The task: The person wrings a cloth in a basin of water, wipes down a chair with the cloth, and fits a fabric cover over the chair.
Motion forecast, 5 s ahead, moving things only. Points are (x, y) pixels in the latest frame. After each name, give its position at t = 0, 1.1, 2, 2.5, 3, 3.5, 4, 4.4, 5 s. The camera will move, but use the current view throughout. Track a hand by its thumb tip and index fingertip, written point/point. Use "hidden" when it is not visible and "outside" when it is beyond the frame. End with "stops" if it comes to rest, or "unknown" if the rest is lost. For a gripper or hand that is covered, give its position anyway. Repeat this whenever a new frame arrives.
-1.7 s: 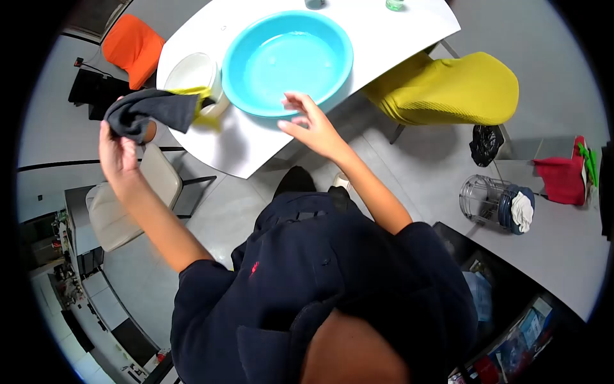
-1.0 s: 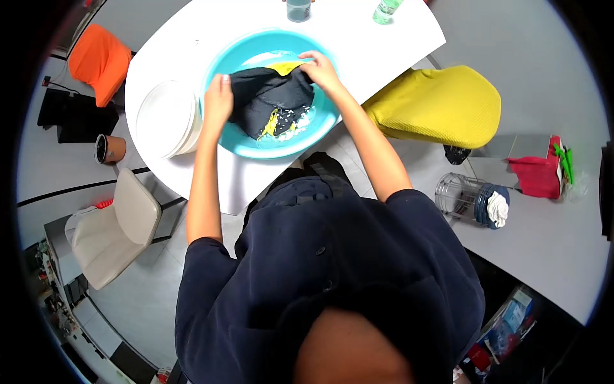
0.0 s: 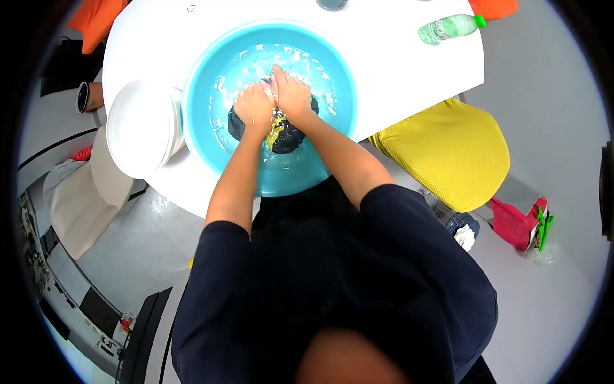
yellow and grey cloth: (276, 125) (261, 109) (267, 101) (278, 90) (302, 113) (316, 136) (202, 240) (145, 284) (101, 237)
left hand: (267, 86)/(261, 94) (230, 94)/(243, 93) (246, 74)/(274, 78) (266, 80)/(261, 88) (308, 118)/(304, 117) (316, 140)/(316, 129) (193, 252)/(177, 231) (147, 293)/(148, 286) (102, 248)/(103, 246)
right hand: (274, 83)/(277, 69) (274, 72)/(260, 81) (255, 104)/(259, 84) (280, 80)/(284, 81) (276, 90)/(265, 90) (293, 122)/(278, 126) (193, 217)/(193, 215) (127, 278)/(135, 278) (87, 224)/(90, 219)

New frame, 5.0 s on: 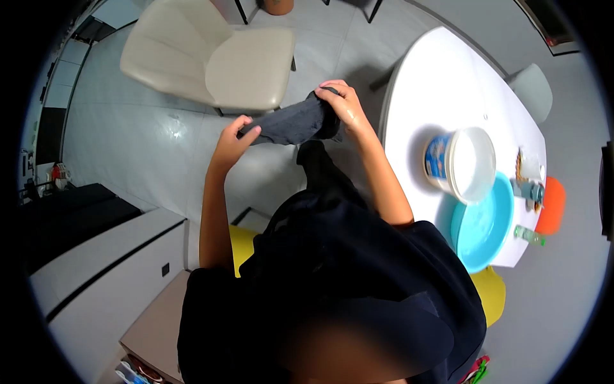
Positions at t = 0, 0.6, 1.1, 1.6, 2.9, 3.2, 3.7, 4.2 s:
yellow and grey cloth: (291, 123) (215, 22) (246, 65) (247, 85) (248, 63) (232, 75) (258, 76) (263, 41)
left hand: (258, 128)/(253, 126) (204, 45)/(199, 43) (226, 84)/(222, 81) (216, 94)/(216, 88) (218, 92)/(211, 85) (223, 92)/(211, 90) (221, 95)/(213, 91) (225, 88)/(219, 85)
right hand: (318, 91)/(318, 93) (254, 17)/(255, 15) (250, 66)/(259, 55) (237, 64)/(241, 49) (225, 57)/(220, 49) (213, 83)/(206, 80) (265, 87)/(257, 85) (254, 46)/(253, 36)

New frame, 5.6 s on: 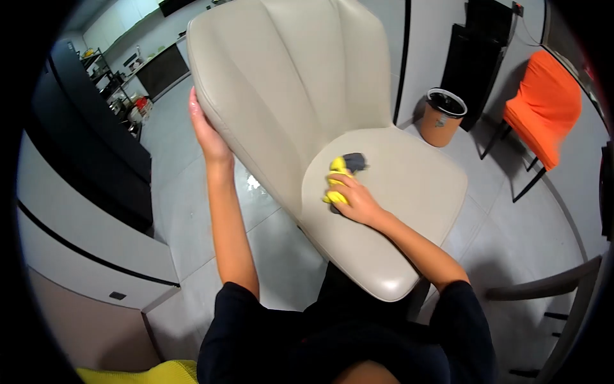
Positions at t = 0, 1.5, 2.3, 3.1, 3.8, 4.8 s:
yellow and grey cloth: (341, 178) (337, 14) (326, 1) (337, 130) (278, 6) (313, 9)
left hand: (195, 98)/(202, 80) (237, 99)/(209, 94) (232, 102)/(206, 95) (233, 103)/(216, 96) (231, 101)/(205, 93) (229, 103)/(205, 97)
right hand: (335, 201)/(332, 186) (333, 24)/(337, 5) (328, 1)/outside (332, 137)/(336, 122) (274, 21)/(275, 1) (326, 13)/outside

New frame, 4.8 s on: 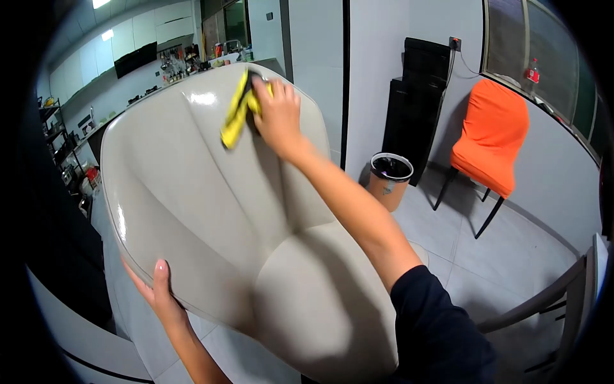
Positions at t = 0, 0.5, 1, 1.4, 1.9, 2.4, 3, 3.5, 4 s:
yellow and grey cloth: (244, 106) (278, 180) (295, 236) (273, 248) (281, 355) hidden (90, 80) (104, 106) (130, 144)
left hand: (158, 261)/(132, 240) (165, 259)/(140, 237) (171, 258)/(146, 239) (152, 254)/(130, 246) (142, 264)/(127, 259) (51, 101)/(64, 106) (97, 69)/(104, 71) (110, 70)/(113, 74) (154, 111)/(159, 113)
right hand: (259, 109)/(258, 83) (291, 200)/(284, 187) (304, 248)/(301, 235) (266, 258)/(278, 246) (276, 338)/(277, 346) unknown

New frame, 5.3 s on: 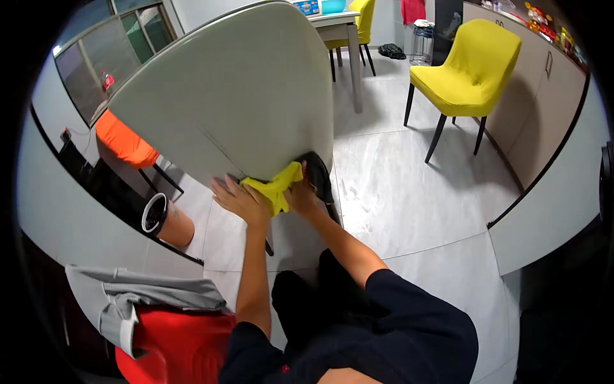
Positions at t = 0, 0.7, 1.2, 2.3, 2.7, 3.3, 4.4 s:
yellow and grey cloth: (281, 184) (336, 115) (283, 173) (252, 198) (167, 161) (196, 157) (206, 108)
left hand: (247, 184)/(229, 174) (301, 104)/(311, 91) (241, 186)/(238, 179) (254, 200)/(243, 197) (174, 154)/(162, 147) (223, 171)/(219, 168) (166, 101)/(134, 106)
right hand: (279, 187)/(295, 162) (313, 94)/(336, 77) (270, 180)/(289, 157) (239, 218)/(223, 209) (160, 181)/(147, 172) (179, 177)/(177, 171) (194, 106)/(202, 70)

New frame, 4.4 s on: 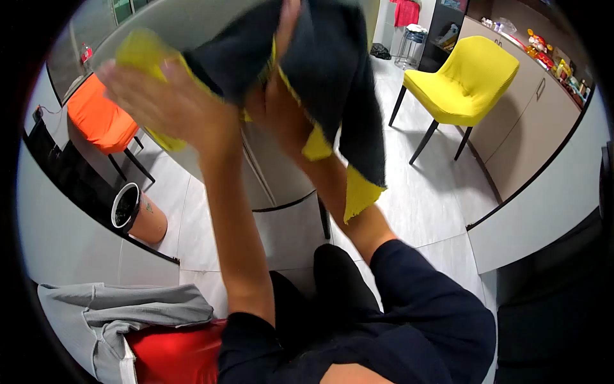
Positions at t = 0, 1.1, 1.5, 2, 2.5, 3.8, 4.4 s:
yellow and grey cloth: (278, 77) (421, 138) (481, 28) outside outside outside outside
left hand: (204, 51)/(142, 52) (349, 85)/(355, 83) outside outside outside outside outside
right hand: (237, 72)/(280, 21) (469, 138)/(468, 120) (513, 28)/(505, 8) outside outside outside outside

